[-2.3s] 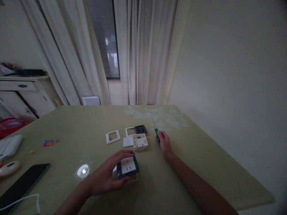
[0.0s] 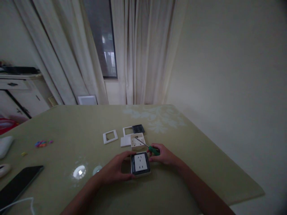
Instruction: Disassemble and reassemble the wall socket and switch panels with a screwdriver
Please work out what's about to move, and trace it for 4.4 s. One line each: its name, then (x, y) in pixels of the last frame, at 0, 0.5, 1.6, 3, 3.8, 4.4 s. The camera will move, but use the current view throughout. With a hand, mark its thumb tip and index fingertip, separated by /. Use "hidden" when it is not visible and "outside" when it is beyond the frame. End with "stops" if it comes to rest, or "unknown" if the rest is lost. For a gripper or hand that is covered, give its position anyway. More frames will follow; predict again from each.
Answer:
small metal screw: hidden hidden hidden (106, 139) (131, 156) (133, 161)
left hand: (133, 178)/(137, 154) (133, 179)/(136, 154) (133, 180)/(137, 156) (103, 139)/(107, 140) (129, 153)/(131, 156) (132, 160)/(134, 162)
right hand: (148, 161)/(148, 153) (148, 161)/(148, 153) (148, 162)/(148, 153) (146, 156)/(146, 153) (145, 152)/(147, 152) (145, 151)/(147, 152)

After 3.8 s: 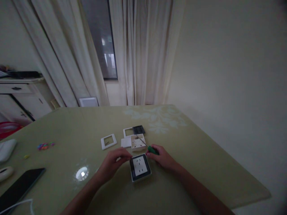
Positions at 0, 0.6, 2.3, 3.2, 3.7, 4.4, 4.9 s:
green-handled screwdriver: (149, 148) (150, 148) (149, 148) (153, 141) (137, 144) (136, 144) (134, 145)
small metal screw: (131, 158) (133, 163) (134, 169) (133, 168) hidden hidden hidden
left hand: (129, 154)/(131, 157) (133, 162)/(135, 164) (132, 167)/(134, 171) (136, 184)/(139, 157) (134, 181)/(137, 158) (134, 181)/(135, 159) (136, 180)/(136, 158)
right hand: (146, 154)/(148, 153) (146, 153)/(148, 153) (146, 153)/(148, 152) (152, 137)/(156, 132) (132, 141)/(132, 141) (131, 143)/(131, 142) (128, 146)/(126, 143)

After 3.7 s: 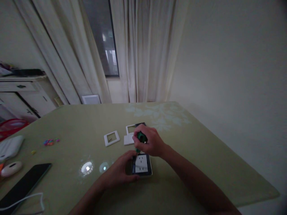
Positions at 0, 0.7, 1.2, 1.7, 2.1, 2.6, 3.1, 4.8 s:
green-handled screwdriver: (140, 142) (139, 142) (137, 143) (135, 147) (134, 150) (135, 147) (139, 148) (136, 147)
right hand: (135, 139)/(135, 138) (134, 140)/(134, 139) (131, 144)/(129, 140) (134, 143)/(121, 135) (133, 148)/(121, 140) (132, 152)/(122, 139) (130, 151)/(125, 139) (133, 149)/(123, 133)

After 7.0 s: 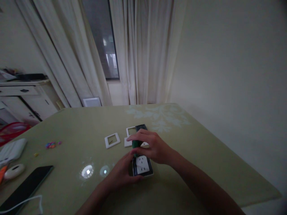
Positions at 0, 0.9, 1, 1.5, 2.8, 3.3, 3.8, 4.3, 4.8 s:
green-handled screwdriver: (135, 148) (137, 147) (135, 149) (135, 151) (137, 146) (163, 141) (166, 142) (167, 142) (170, 140)
white socket panel with dark border: (142, 165) (142, 165) (142, 165) (142, 165) (142, 165) (146, 170) stops
small metal screw: (112, 142) (112, 142) (112, 142) (112, 142) (112, 142) (112, 142) (128, 147) (144, 153) hidden
left hand: (141, 177)/(141, 156) (141, 177)/(141, 154) (141, 176)/(141, 155) (141, 176)/(141, 155) (141, 176)/(140, 155) (128, 151)/(128, 149) (110, 140)/(111, 142) (140, 153)/(142, 154) (145, 162)/(148, 165)
right hand: (132, 151)/(126, 140) (134, 150)/(129, 139) (135, 149)/(125, 137) (137, 151)/(124, 141) (130, 152)/(131, 142) (167, 127)/(168, 129) (172, 131)/(171, 133) (173, 131)/(172, 133) (177, 129)/(176, 132)

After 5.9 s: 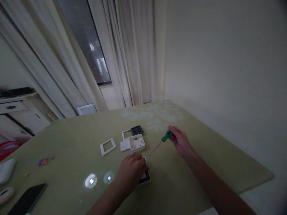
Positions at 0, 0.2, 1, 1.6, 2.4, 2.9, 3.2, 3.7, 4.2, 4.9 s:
green-handled screwdriver: (164, 139) (164, 138) (140, 147) (136, 148) (136, 148) (136, 147) (131, 153) (133, 153) (138, 150) (136, 149)
white socket panel with dark border: (145, 176) (145, 176) (132, 171) stops
left hand: (145, 166)/(143, 169) (145, 167)/(143, 170) (138, 185)/(138, 159) (137, 183)/(137, 158) stops
right hand: (169, 126)/(169, 129) (169, 127)/(169, 129) (135, 144)/(133, 131) (131, 144)/(129, 132) (131, 142)/(130, 131) (128, 151)/(126, 141) (130, 150)/(119, 141) (131, 150)/(122, 137) (129, 152)/(124, 141) (130, 152)/(126, 142)

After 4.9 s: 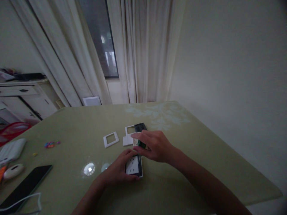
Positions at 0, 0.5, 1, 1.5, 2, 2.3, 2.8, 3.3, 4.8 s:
green-handled screwdriver: (141, 145) (142, 148) (139, 148) (145, 148) (140, 146) (140, 144) (137, 149) (138, 149) (140, 147)
right hand: (135, 147)/(131, 137) (134, 150)/(132, 140) (137, 146)/(128, 132) (134, 147)/(133, 137) (136, 149)/(128, 131) (134, 148)/(129, 134) (137, 151)/(125, 139) (139, 148)/(128, 138) (137, 151)/(131, 144)

